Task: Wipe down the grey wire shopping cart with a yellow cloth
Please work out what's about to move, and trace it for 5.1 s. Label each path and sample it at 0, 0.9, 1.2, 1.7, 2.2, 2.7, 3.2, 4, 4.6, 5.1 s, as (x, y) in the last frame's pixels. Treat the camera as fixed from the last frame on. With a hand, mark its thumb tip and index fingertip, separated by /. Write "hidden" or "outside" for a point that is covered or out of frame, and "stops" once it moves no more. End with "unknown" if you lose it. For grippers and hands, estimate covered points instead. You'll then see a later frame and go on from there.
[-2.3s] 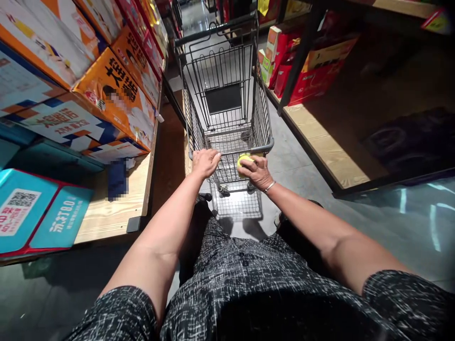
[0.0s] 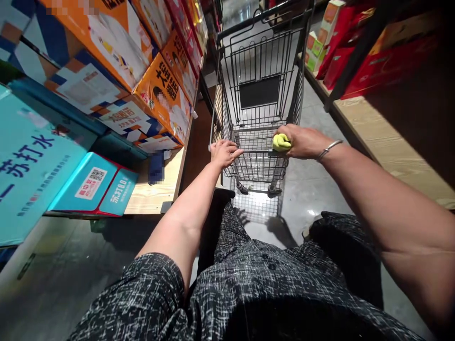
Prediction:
grey wire shopping cart: (257, 104) (267, 104) (271, 102) (276, 98) (273, 105) (270, 104) (274, 106) (299, 109) (316, 115) (326, 116)
yellow cloth: (282, 142) (273, 155) (269, 164) (264, 181) (264, 170) (275, 149) (290, 127) (305, 130) (260, 155) (379, 118)
left hand: (242, 149)/(239, 153) (266, 140)/(272, 139) (268, 143)/(268, 151) (270, 151)/(260, 152) (257, 150)/(247, 159) (250, 152)/(246, 160) (249, 158)/(245, 166) (236, 157)/(242, 153) (253, 159)/(252, 165) (249, 157)/(248, 163)
right hand: (273, 152)/(277, 140) (274, 160)/(266, 155) (265, 175)/(259, 175) (267, 184)/(260, 181) (267, 178)/(260, 170) (268, 161)/(270, 147) (291, 133)/(286, 124) (308, 139)/(301, 124) (265, 161)/(257, 149) (372, 135)/(382, 110)

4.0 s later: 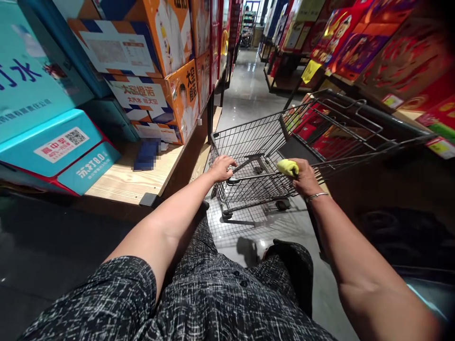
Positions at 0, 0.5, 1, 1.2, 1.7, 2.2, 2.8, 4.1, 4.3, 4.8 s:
grey wire shopping cart: (288, 152) (299, 160) (303, 163) (305, 165) (293, 160) (293, 162) (292, 162) (286, 161) (287, 161) (284, 158)
yellow cloth: (287, 168) (252, 176) (330, 176) (281, 176) (231, 195) (251, 186) (242, 196) (276, 182) (274, 182) (281, 166)
left hand: (230, 171)/(236, 169) (244, 177)/(241, 182) (242, 174)/(238, 179) (241, 174)/(241, 175) (239, 162)/(239, 172) (239, 164)/(234, 172) (235, 166)/(227, 170) (243, 174)/(247, 161) (252, 180)/(258, 164) (191, 148)/(186, 146)
right hand: (287, 175)/(286, 162) (254, 182)/(252, 170) (325, 186)/(333, 172) (279, 182)/(281, 172) (234, 200)/(227, 195) (252, 190)/(247, 185) (245, 200)/(239, 196) (279, 184)/(277, 179) (271, 186)/(269, 182) (279, 172)/(286, 160)

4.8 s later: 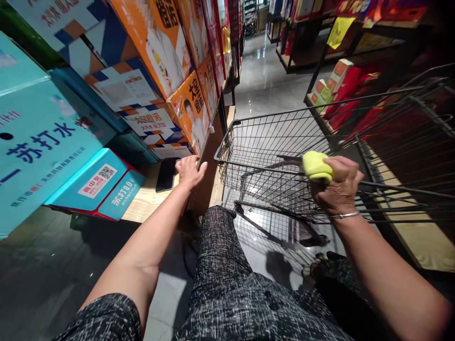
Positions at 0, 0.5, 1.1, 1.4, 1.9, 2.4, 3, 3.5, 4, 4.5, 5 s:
grey wire shopping cart: (320, 156) (316, 159) (307, 161) (305, 161) (298, 157) (305, 161) (304, 160) (308, 157) (316, 159) (307, 155) (308, 156)
yellow cloth: (316, 167) (317, 166) (268, 171) (385, 192) (281, 205) (415, 203) (286, 197) (309, 210) (306, 214) (431, 220) (320, 198)
left hand: (205, 161)/(200, 160) (193, 163)/(179, 159) (261, 175)/(258, 166) (261, 163)/(252, 171) (262, 164)/(253, 172) (261, 164)/(256, 171) (260, 166)/(260, 165) (257, 171)/(255, 164) (294, 184)/(300, 169) (286, 172)/(278, 167) (305, 189)/(317, 177)
right hand: (314, 174)/(322, 159) (308, 173)/(323, 159) (278, 178)/(269, 167) (381, 203)/(383, 188) (284, 210)/(278, 205) (404, 211)/(420, 200) (287, 203)/(278, 197) (320, 216)/(311, 206) (312, 224)/(302, 214) (418, 227)/(419, 218) (322, 205)/(312, 197)

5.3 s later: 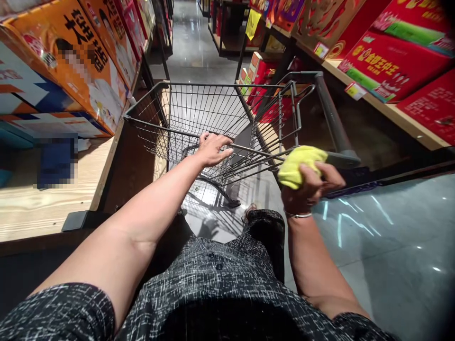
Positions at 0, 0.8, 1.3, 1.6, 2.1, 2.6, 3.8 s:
yellow cloth: (299, 165) (235, 179) (286, 154) (245, 145) (279, 130) (355, 134) (351, 143)
left hand: (232, 151)/(231, 147) (232, 152)/(232, 145) (234, 158)/(236, 137) (230, 159)/(234, 135) (230, 158)/(233, 145) (233, 159)/(234, 146) (243, 154)/(240, 142)
right hand: (288, 171)/(293, 164) (240, 186)/(235, 176) (284, 161)/(288, 148) (257, 150)/(247, 138) (279, 140)/(273, 132) (351, 145)/(349, 125) (338, 156)/(348, 136)

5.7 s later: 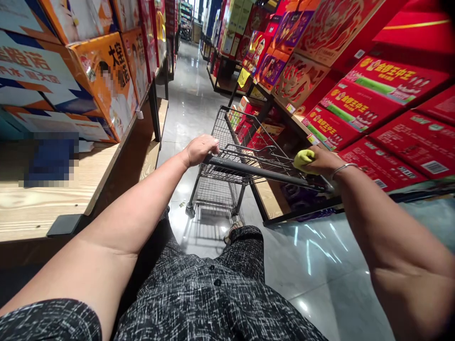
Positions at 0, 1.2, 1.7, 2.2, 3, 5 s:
grey wire shopping cart: (242, 156) (242, 158) (255, 160) (257, 163) (257, 161) (249, 150)
yellow cloth: (304, 158) (291, 152) (212, 161) (321, 181) (210, 168) (238, 166)
left hand: (218, 141)/(219, 155) (215, 145)/(223, 129) unknown
right hand: (301, 168)/(303, 159) (290, 159)/(295, 149) (220, 167)/(210, 152) (312, 185)/(319, 175) (210, 175)/(202, 172) (231, 172)/(243, 159)

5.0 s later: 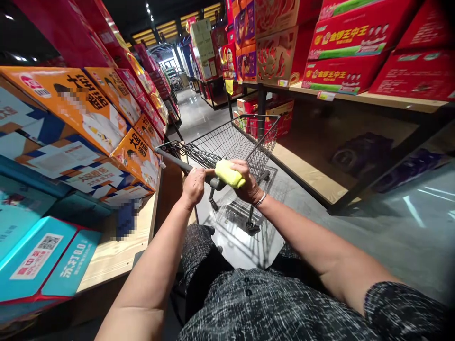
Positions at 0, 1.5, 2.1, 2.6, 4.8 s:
grey wire shopping cart: (231, 156) (225, 156) (231, 163) (235, 166) (234, 174)
yellow cloth: (229, 173) (221, 157) (234, 153) (224, 166) (218, 180)
right hand: (227, 180)/(228, 166) (219, 165)/(219, 154) (232, 159)/(233, 149) (221, 172)/(223, 159) (221, 185)/(217, 186)

